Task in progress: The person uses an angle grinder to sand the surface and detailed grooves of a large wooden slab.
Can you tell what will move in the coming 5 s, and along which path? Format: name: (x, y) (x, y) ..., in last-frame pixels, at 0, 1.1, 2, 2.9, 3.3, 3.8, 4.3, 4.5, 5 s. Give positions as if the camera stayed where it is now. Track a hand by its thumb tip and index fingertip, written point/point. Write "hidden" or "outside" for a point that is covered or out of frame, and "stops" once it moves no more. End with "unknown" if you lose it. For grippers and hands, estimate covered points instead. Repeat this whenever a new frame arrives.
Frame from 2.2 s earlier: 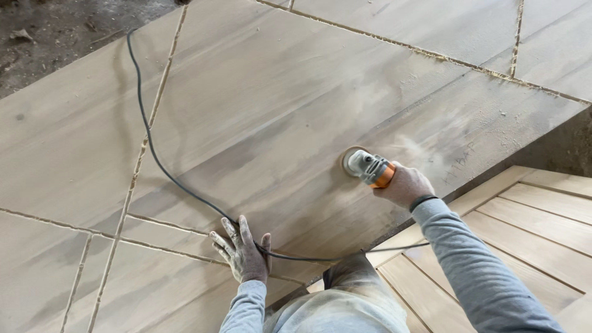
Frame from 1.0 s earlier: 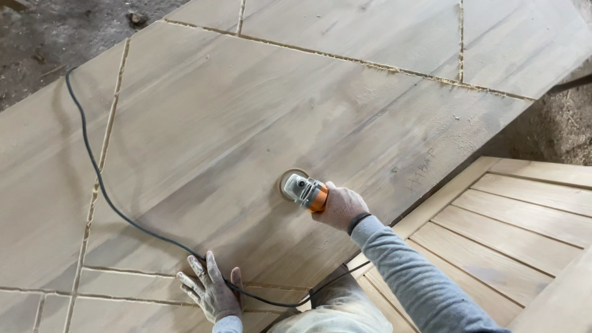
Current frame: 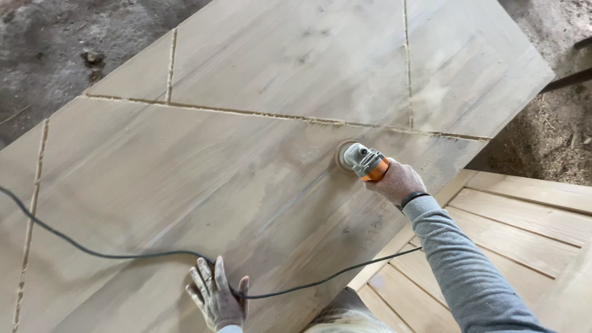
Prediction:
orange and grey corded angle grinder: (370, 165) (334, 190) (375, 168) (375, 167) (345, 188) (299, 226) (315, 218) (348, 195) (258, 256)
left hand: (247, 277)/(217, 258) (243, 277)/(216, 260) (246, 277)/(216, 259) (243, 278)/(215, 260) (242, 280)/(214, 262) (238, 280)/(209, 264) (237, 282)/(206, 265) (236, 285)/(205, 267) (189, 325)/(175, 303)
right hand: (365, 182)/(377, 166) (331, 212)/(337, 199) (373, 186)/(382, 172) (364, 180)/(373, 177) (339, 205)/(347, 195) (300, 244)/(310, 228) (321, 235)/(328, 215) (341, 214)/(353, 200) (255, 276)/(268, 256)

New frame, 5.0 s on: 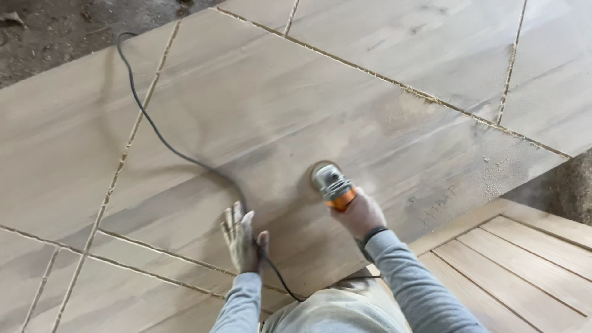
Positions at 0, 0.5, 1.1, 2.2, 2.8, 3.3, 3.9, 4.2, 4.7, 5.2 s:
orange and grey corded angle grinder: (337, 190) (310, 191) (450, 145) (347, 190) (460, 136) (367, 163) (432, 133) (460, 123) (360, 147) (390, 131)
left hand: (266, 230)/(251, 211) (229, 245)/(207, 231) (304, 209)/(279, 185) (299, 205)/(278, 185) (304, 206)/(279, 185) (301, 206)/(279, 186) (302, 208)/(278, 186) (301, 207)/(276, 185) (296, 211)/(274, 188) (296, 208)/(272, 187)
right hand: (331, 206)/(345, 193) (312, 209)/(319, 188) (440, 158)/(451, 153) (356, 204)/(367, 190) (450, 150)/(460, 147) (368, 179)/(379, 167) (427, 151)/(437, 141) (445, 134)/(456, 136) (359, 162)/(370, 153) (389, 148)/(397, 135)

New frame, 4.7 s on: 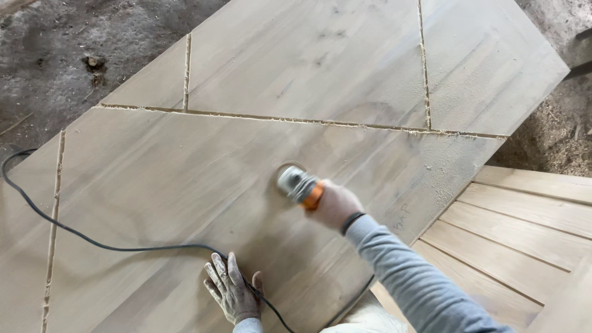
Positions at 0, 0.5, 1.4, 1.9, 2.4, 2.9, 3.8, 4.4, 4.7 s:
orange and grey corded angle grinder: (305, 190) (332, 163) (291, 178) (355, 136) (267, 210) (391, 145) (321, 240) (384, 188) (428, 162)
left hand: (258, 270)/(229, 253) (257, 269)/(227, 253) (256, 269)/(226, 254) (256, 269)/(225, 253) (247, 271)/(220, 256) (254, 271)/(223, 256) (243, 269)/(222, 252) (283, 280)/(254, 265) (282, 278)/(252, 265)
right hand: (307, 207)/(317, 192) (335, 182)/(340, 163) (294, 196)/(306, 182) (348, 155)/(356, 144) (281, 224)/(288, 206) (386, 166)/(395, 150) (326, 255)/(337, 240) (389, 207)/(399, 191) (423, 179)/(435, 173)

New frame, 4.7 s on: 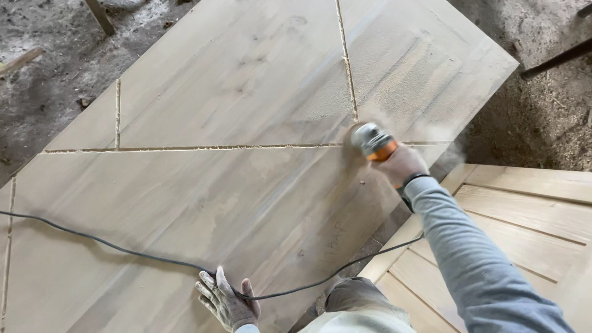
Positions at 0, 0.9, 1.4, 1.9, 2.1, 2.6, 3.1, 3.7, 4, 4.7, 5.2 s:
orange and grey corded angle grinder: (378, 146) (330, 210) (393, 139) (336, 174) (344, 168) (390, 147) (345, 197) (368, 200) (381, 183) (400, 155) (351, 197)
left hand: (246, 276)/(217, 267) (248, 269)/(219, 261) (249, 268)/(220, 259) (247, 268)/(220, 261) (247, 268)/(219, 262) (247, 272)/(219, 264) (246, 274)/(218, 265) (245, 276)/(216, 268) (247, 274)/(216, 268) (243, 276)/(214, 269) (236, 284)/(209, 274)
right hand: (375, 163)/(388, 156) (341, 224)/(348, 207) (388, 157)/(399, 152) (342, 188)/(350, 177) (348, 184)/(357, 172) (382, 164)/(391, 160) (346, 216)/(356, 202) (372, 218)/(381, 203) (381, 203)/(394, 189) (389, 171)/(400, 168) (347, 215)/(356, 201)

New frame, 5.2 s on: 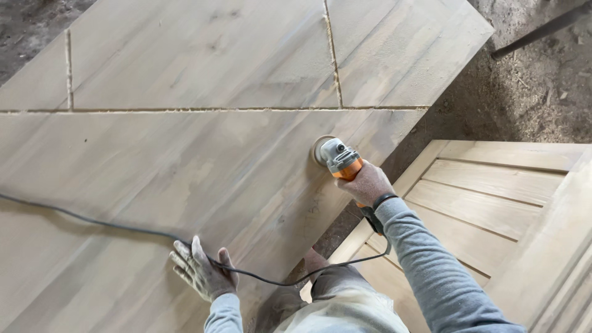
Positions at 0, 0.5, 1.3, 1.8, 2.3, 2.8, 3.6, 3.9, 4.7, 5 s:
orange and grey corded angle grinder: (344, 164) (316, 201) (260, 274) (316, 216) (338, 191) (355, 160) (333, 170) (389, 128) (453, 70) (436, 82)
left hand: (223, 246)/(195, 235) (208, 292)/(188, 272) outside/(151, 330) (233, 287)/(205, 267) (234, 282)/(203, 265) (231, 284)/(202, 266) (246, 275)/(220, 257) (309, 224)/(281, 203) (318, 194)/(291, 178) (320, 195)/(294, 178)
right hand: (339, 182)/(349, 169) (311, 222)/(325, 209) (271, 290)/(278, 269) (322, 235)/(333, 216) (341, 210)/(352, 193) (343, 177)/(355, 168) (337, 188)/(348, 173) (390, 146)/(400, 130) (441, 79)/(451, 80) (425, 91)/(432, 93)

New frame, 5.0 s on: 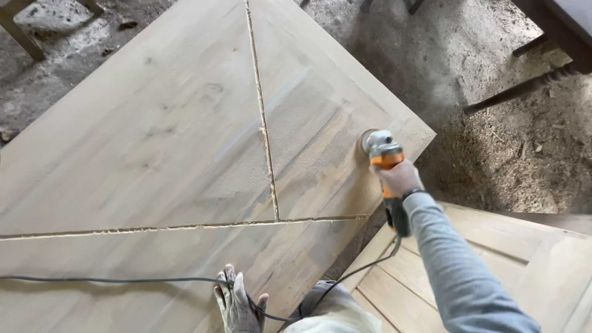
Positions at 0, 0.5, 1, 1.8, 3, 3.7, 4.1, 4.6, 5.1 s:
orange and grey corded angle grinder: (387, 159) (330, 228) (358, 217) (409, 162) (389, 197) (425, 148) (427, 130) (388, 179) (347, 233)
left hand: (266, 293)/(237, 274) (262, 297)/(235, 280) (277, 330)/(249, 324) (305, 327)/(291, 323) (449, 207)/(415, 203) (484, 166)/(449, 162) (480, 162)/(433, 157) (444, 202)/(414, 193) (406, 235)/(376, 235)
right hand: (375, 170)/(384, 169) (332, 247)/(343, 233) (368, 235)/(375, 215) (402, 175)/(411, 168) (395, 216)/(402, 194) (426, 166)/(432, 150) (421, 147)/(425, 140) (390, 198)/(391, 184) (358, 250)/(361, 228)

